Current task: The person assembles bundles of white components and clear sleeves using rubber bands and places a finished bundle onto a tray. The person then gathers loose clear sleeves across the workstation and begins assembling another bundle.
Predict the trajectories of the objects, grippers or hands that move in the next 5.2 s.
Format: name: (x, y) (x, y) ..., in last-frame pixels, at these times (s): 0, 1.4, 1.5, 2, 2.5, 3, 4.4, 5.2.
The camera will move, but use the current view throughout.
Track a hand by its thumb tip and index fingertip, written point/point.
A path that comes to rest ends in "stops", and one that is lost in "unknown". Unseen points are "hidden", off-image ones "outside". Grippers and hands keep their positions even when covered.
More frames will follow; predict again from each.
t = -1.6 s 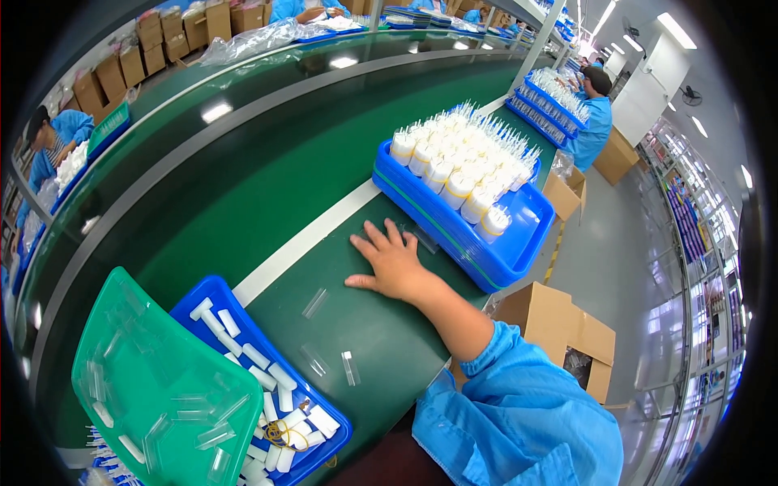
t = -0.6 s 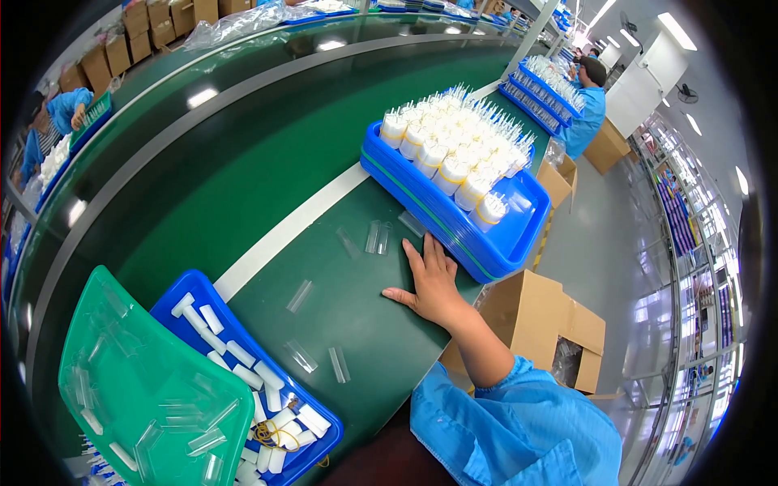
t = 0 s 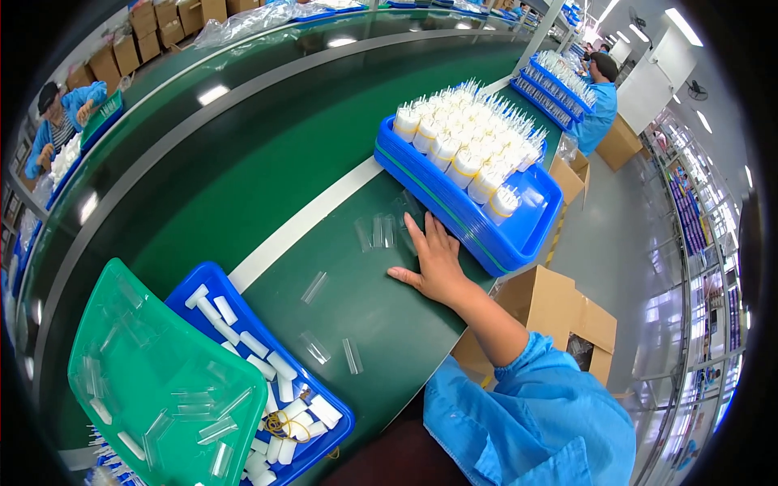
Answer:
green plastic tray: (160, 383) (160, 373) (162, 371) (159, 384) (184, 395) (213, 394) (165, 370) (195, 363)
bunch of clear sleeves: (383, 231) (361, 238) (363, 233) (366, 232) (370, 243) (242, 430) hidden hidden
small bunch of clear sleeves: (337, 352) (337, 352) (337, 352) (337, 352) (337, 352) hidden (327, 347) (336, 273)
left hand: outside/(167, 485) outside/(162, 482) outside/(162, 481) outside/(163, 471) outside/(166, 456) outside/(177, 451) (150, 429)/(159, 403) (201, 405)/(214, 382)
right hand: (391, 273)/(407, 218) (349, 261)/(347, 239) (350, 259)/(351, 237) (360, 248)/(359, 235) (367, 236)/(369, 224) (262, 435)/(205, 378) (337, 365)/(326, 337) (336, 291)/(343, 274)

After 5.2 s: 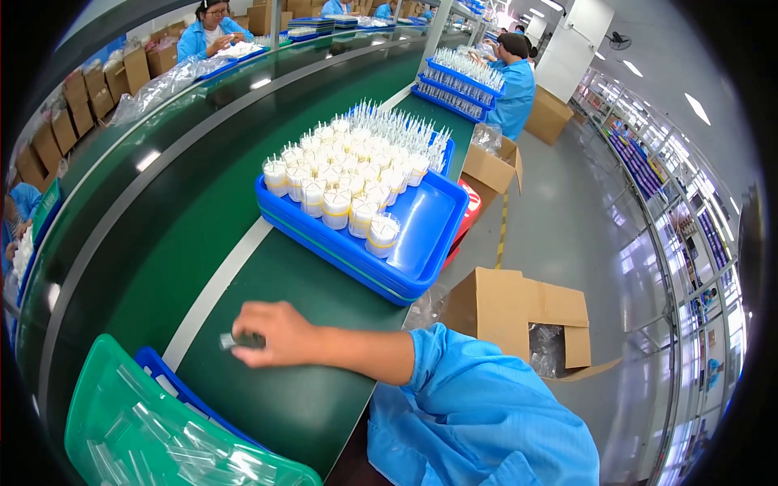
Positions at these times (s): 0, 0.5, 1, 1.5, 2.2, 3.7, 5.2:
green plastic tray: (164, 435) (208, 403) (253, 388) (277, 351) (265, 334) stops
small bunch of clear sleeves: (233, 341) (271, 401) hidden hidden hidden hidden hidden
two white tubes: hidden hidden hidden hidden hidden (169, 418) (150, 432)
left hand: (173, 470)/(180, 449) (207, 481)/(211, 459) outside/(240, 469) (273, 466)/(250, 426) outside/(294, 485) (324, 485)/(319, 479) outside
right hand: (243, 356)/(244, 340) outside/(271, 461) (378, 395)/(349, 381) (392, 345)/(388, 340) (321, 423)/(313, 426) (241, 337)/(222, 323) (238, 327)/(228, 313)

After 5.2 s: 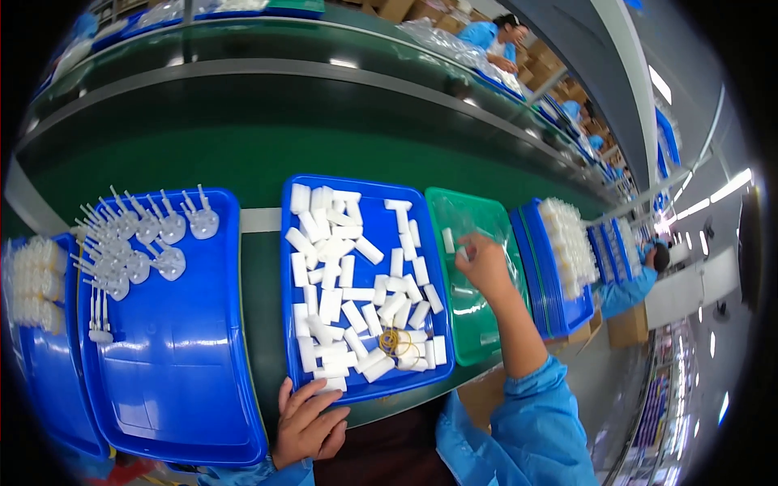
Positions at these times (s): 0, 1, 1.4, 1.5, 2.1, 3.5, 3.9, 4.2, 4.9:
blue tray of white tubes: (362, 289) (362, 289) (362, 289) (362, 289) (362, 289) (347, 291) (350, 296) stops
two white tubes: (458, 249) (458, 293) hidden hidden hidden hidden hidden hidden hidden
white pronged holder: (100, 323) (100, 323) (100, 323) (100, 323) (100, 323) (100, 323) (100, 323) (100, 323) (85, 289)
left hand: (342, 424)/(346, 415) (336, 415)/(340, 403) (272, 421)/(246, 388) (277, 413)/(251, 374) (276, 411)/(265, 379) (351, 426)/(348, 415) (363, 426)/(366, 418) (360, 429)/(369, 419) (83, 328)/(89, 304)
right hand: (460, 256)/(462, 242) (452, 301)/(457, 289) (519, 412)/(557, 390) (551, 430)/(593, 415) (611, 434)/(631, 440) (430, 396)/(430, 386) (434, 398)/(436, 389) (439, 387)/(438, 381) (451, 386)/(450, 376)

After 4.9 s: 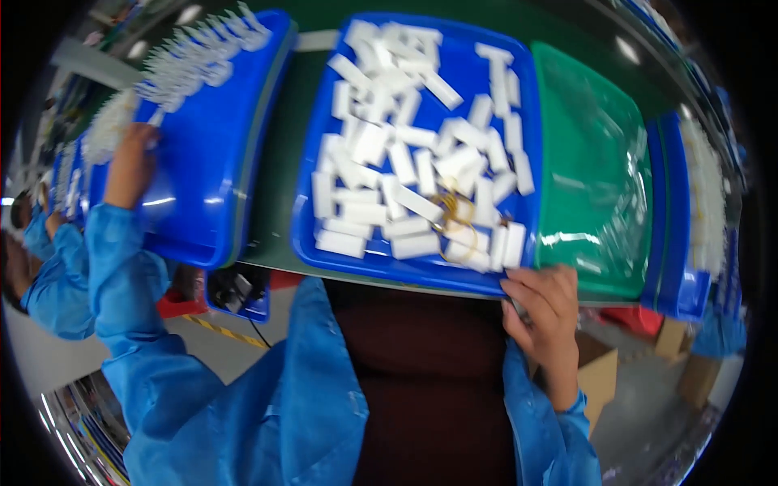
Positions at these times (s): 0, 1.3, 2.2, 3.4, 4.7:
white pronged holder: (153, 122) (424, 257) (453, 290) (412, 256) (443, 255)
pair of white tubes: hidden (525, 210) (509, 231) (435, 253) (465, 269)
pair of white tubes: hidden hidden hidden (527, 175) (541, 188)
left hand: (145, 152)/(154, 133) (415, 291)/(414, 268) (428, 312)/(427, 288) (399, 288)/(394, 268) (417, 293)/(438, 294)
right hand: (509, 303)/(510, 285) (517, 216)/(514, 191) (523, 225)/(534, 203) (535, 216)/(540, 187) (548, 181)/(542, 154)

